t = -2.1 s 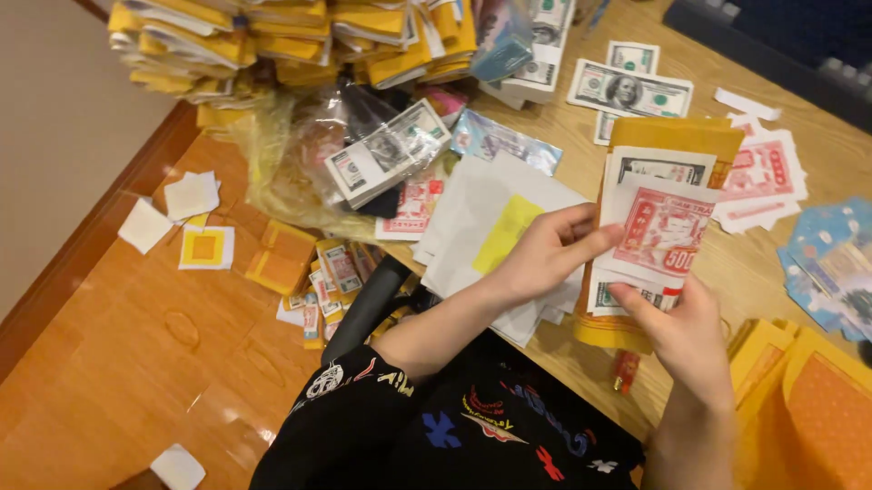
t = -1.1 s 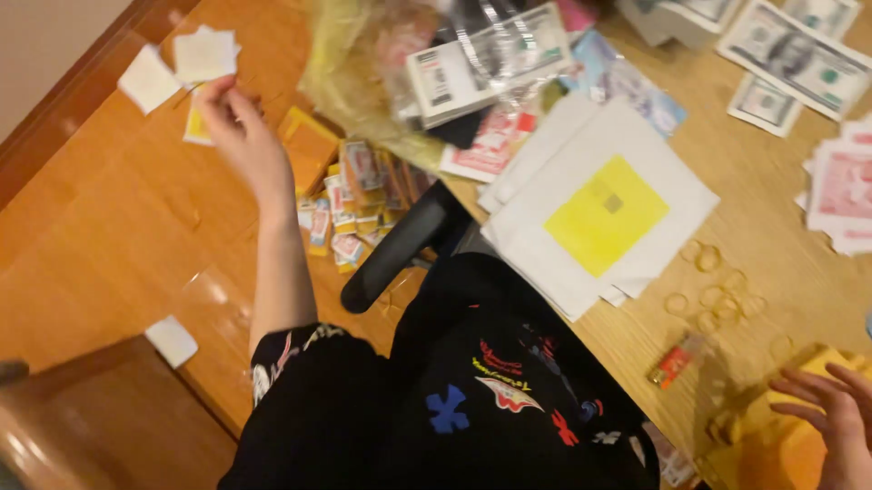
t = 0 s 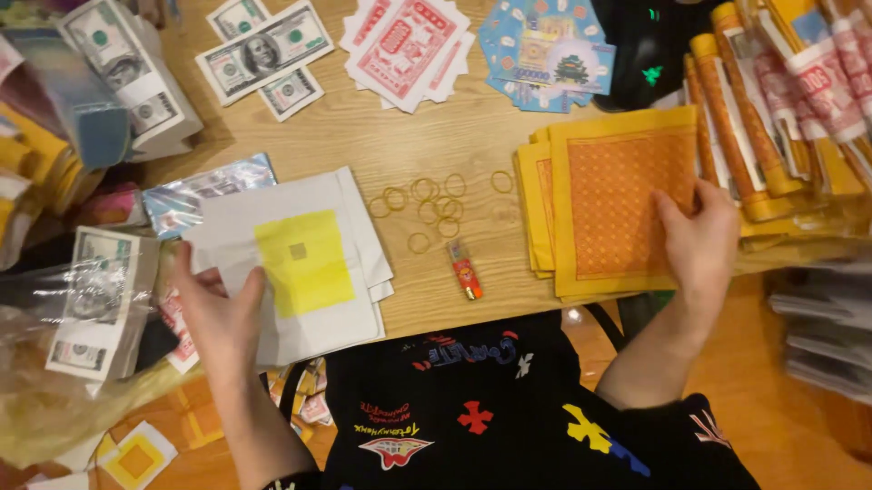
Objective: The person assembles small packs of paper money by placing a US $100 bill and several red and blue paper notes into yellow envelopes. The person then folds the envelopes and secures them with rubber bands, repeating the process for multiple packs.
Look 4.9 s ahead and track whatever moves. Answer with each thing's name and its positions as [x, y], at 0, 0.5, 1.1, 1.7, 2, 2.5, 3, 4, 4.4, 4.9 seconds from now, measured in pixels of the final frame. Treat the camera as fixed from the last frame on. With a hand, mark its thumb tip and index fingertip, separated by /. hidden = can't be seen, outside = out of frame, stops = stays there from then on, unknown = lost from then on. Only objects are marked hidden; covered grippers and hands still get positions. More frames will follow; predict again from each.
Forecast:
white paper sheet with yellow square: [297, 264] [329, 219] [378, 214] [432, 209] [453, 210] hidden hidden hidden hidden hidden
yellow paper wrapper with orange pattern: [627, 201] [574, 200] [425, 188] [510, 108] [469, 90] [491, 291] [433, 213] [532, 181] [470, 177] [469, 167]
US $100 bill: [264, 52] [264, 52] [264, 52] [264, 52] [264, 52] [264, 52] [264, 52] [281, 16] [458, 189] [465, 177]
left hand: [254, 273]/[187, 245] [276, 268]/[273, 232] [360, 244]/[373, 212] [413, 279]/[351, 216] [334, 245]/[347, 214] [323, 318]/[400, 254] [404, 224]/[405, 191] [241, 36]/[251, 27] [458, 207]/[470, 199] [413, 207]/[402, 139]
right hand: [659, 194]/[690, 206] [617, 176]/[646, 207] [479, 170]/[489, 149] [484, 178]/[487, 158] [527, 182]/[514, 139] [559, 204]/[532, 261] [463, 221]/[437, 179] [523, 184]/[509, 155] [495, 159]/[475, 129] [476, 158]/[473, 119]

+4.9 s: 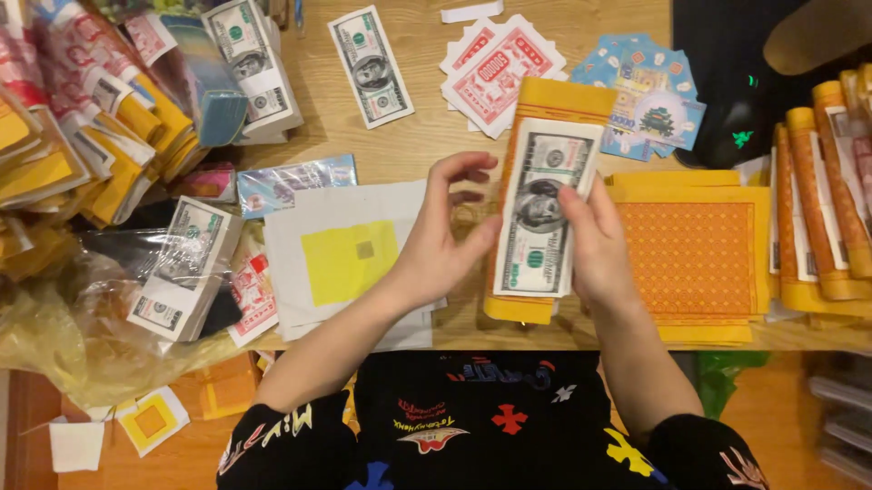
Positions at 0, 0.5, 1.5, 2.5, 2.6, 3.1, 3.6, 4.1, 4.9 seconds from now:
yellow paper wrapper with orange pattern: [548, 199] [488, 250] [488, 213] [416, 220] [413, 220] [398, 221] [424, 204] [424, 207] [445, 213]
US $100 bill: [545, 208] [481, 259] [473, 232] [412, 234] [410, 236] [389, 232] [419, 211] [421, 211] [441, 228]
blue paper note: [649, 109] [649, 109] [557, 192] hidden hidden hidden hidden hidden hidden
red and white 500000 note: [501, 75] [501, 75] [501, 75] [501, 75] [490, 72] [503, 34] [440, 175] [460, 195] [454, 235]
left hand: [497, 230]/[501, 165] [475, 248]/[483, 222] [468, 218]/[468, 201] [408, 227]/[408, 206] [405, 228]/[406, 206] [389, 227]/[389, 210] [408, 195]/[406, 174] [393, 194]/[401, 175] [432, 224]/[427, 193]
right hand: [560, 192]/[562, 155] [639, 114]/[642, 73] [567, 175]/[551, 195] [529, 103]/[511, 75] [528, 112]/[508, 78] [526, 46]/[547, 37] [486, 183]/[432, 177] [477, 234]/[436, 214] [465, 210]/[473, 198]

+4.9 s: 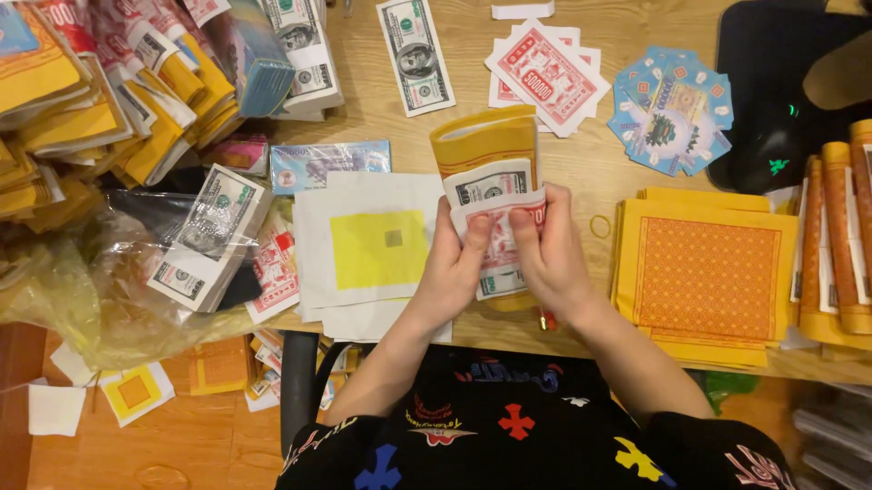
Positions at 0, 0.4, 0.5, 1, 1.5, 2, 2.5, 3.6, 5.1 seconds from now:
yellow paper wrapper with orange pattern: [496, 211] [440, 209] [444, 221] [523, 263] [532, 279] [520, 222] [528, 196] [540, 180] [305, 255]
US $100 bill: [493, 225] [442, 221] [445, 229] [517, 274] [526, 287] [520, 235] hidden [535, 202] [307, 267]
red and white 500000 note: [501, 234] [450, 223] [453, 234] [525, 276] [533, 295] [527, 242] [545, 234] [524, 221] [319, 279]
yellow rubber band: hidden [555, 208] [562, 214] [573, 237] [591, 231] [611, 223] hidden hidden hidden
left hand: [483, 221]/[478, 189] [411, 204]/[415, 179] [418, 209]/[422, 185] [508, 243]/[521, 231] [521, 247]/[533, 237] [503, 215]/[506, 199] [564, 248]/[540, 238] [483, 209]/[477, 160] [267, 297]/[295, 243]
right hand: [519, 210]/[524, 199] [563, 220]/[554, 204] [568, 223]/[561, 214] [562, 249]/[571, 236] [557, 271]/[545, 269] [579, 248]/[588, 191] [562, 218]/[565, 218] [552, 184]/[572, 174] [442, 306]/[426, 285]

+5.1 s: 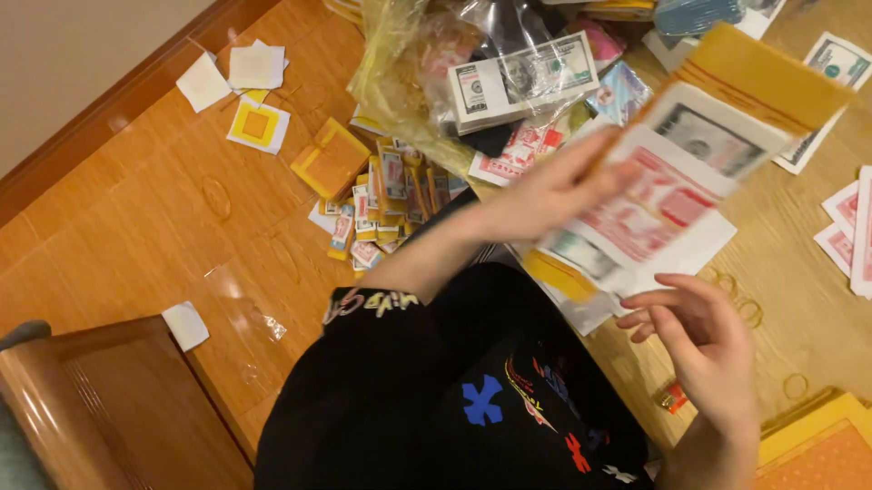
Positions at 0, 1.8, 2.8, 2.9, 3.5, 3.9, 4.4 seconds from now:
white paper sheet with yellow square: [654, 252] [654, 252] [673, 251] [679, 247] [702, 152] [736, 266] outside
yellow paper wrapper with orange pattern: [824, 456] [824, 456] [824, 456] [824, 456] outside outside outside
left hand: [629, 176]/[646, 156] [654, 220]/[682, 211] [625, 263]/[694, 226] [628, 260]/[691, 231] [638, 124]/[637, 98] [662, 227]/[675, 218] outside
right hand: [658, 311]/[661, 283] outside outside outside outside outside outside

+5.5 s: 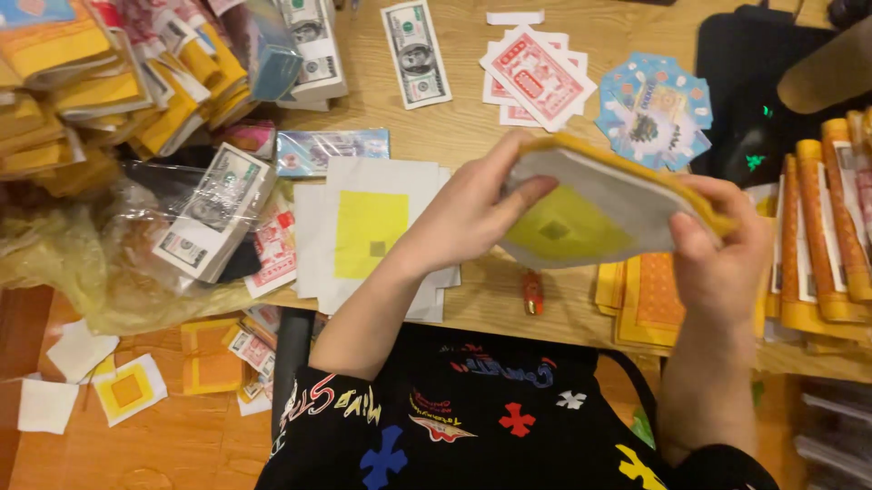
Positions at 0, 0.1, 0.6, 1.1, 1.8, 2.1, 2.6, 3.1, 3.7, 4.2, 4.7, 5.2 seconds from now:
white paper sheet with yellow square: [589, 218] [569, 234] [578, 228] hidden hidden hidden hidden hidden hidden hidden hidden hidden
yellow paper wrapper with orange pattern: [627, 166] [616, 181] [655, 155] [606, 267] [554, 204] [521, 194] [387, 189] [375, 207] [411, 157] [435, 166] [439, 181] [456, 176]
US $100 bill: [416, 54] [416, 54] [416, 54] [416, 54] [416, 54] [416, 54] [416, 54] [407, 36] [410, 138] [430, 155] [429, 166] [451, 160]
left hand: [550, 186]/[550, 161] [550, 204]/[549, 182] [499, 218]/[506, 200] [473, 249]/[520, 236] [540, 204]/[541, 181] [505, 173]/[506, 154] [361, 169]/[350, 150] [331, 186]/[325, 175] [389, 140]/[369, 120] [421, 158]/[398, 130] [420, 164]/[414, 144] [441, 157]/[437, 136]
right hand: [676, 218]/[674, 183] [657, 241]/[646, 205] [660, 215]/[663, 183] [689, 228]/[660, 233] [563, 179]/[559, 154] [516, 205]/[522, 175] [487, 179]/[482, 166] [418, 85]/[414, 46] [444, 177]/[420, 139] [475, 163]/[472, 118] [655, 88]/[684, 99] [637, 101]/[665, 112]

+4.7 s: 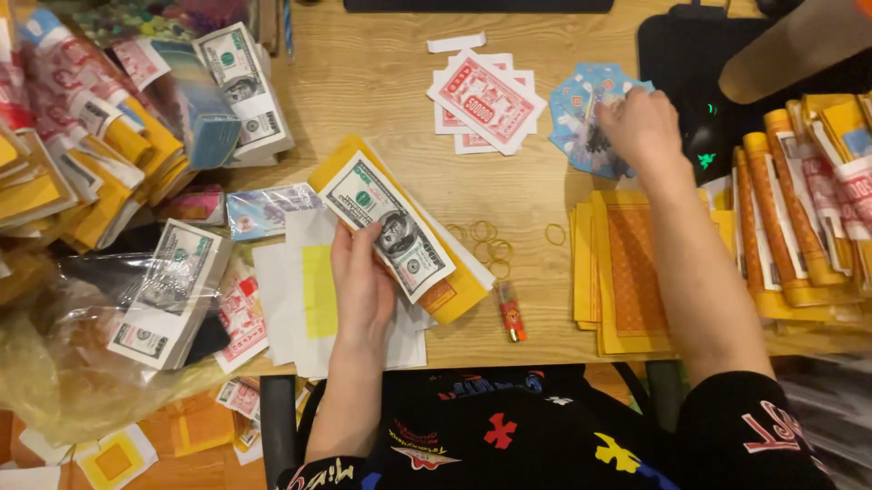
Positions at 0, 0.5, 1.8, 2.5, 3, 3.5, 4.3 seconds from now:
yellow paper wrapper with orange pattern: [401, 231] [419, 222] [452, 218] [414, 234] [411, 236] [419, 231] [439, 223]
US $100 bill: [387, 226] [409, 216] [445, 230] [399, 233] [398, 231] [413, 227] [441, 240]
blue paper note: [605, 125] [601, 120] [467, 176] [441, 214] [430, 191] hidden hidden
red and white 500000 note: [486, 101] [486, 101] [486, 101] [469, 82] [472, 68] [435, 165] [454, 251]
left hand: [378, 224]/[368, 202] [398, 213]/[391, 189] [435, 212]/[428, 179] [396, 225]/[392, 195] [392, 222]/[389, 197] [395, 212]/[384, 193] [431, 240]/[416, 203]
right hand: [602, 103]/[631, 110] [587, 115]/[615, 122] [484, 207]/[448, 195] [473, 129]/[478, 89] [516, 100]/[480, 52] [489, 187]/[439, 155] [494, 243]/[483, 198]

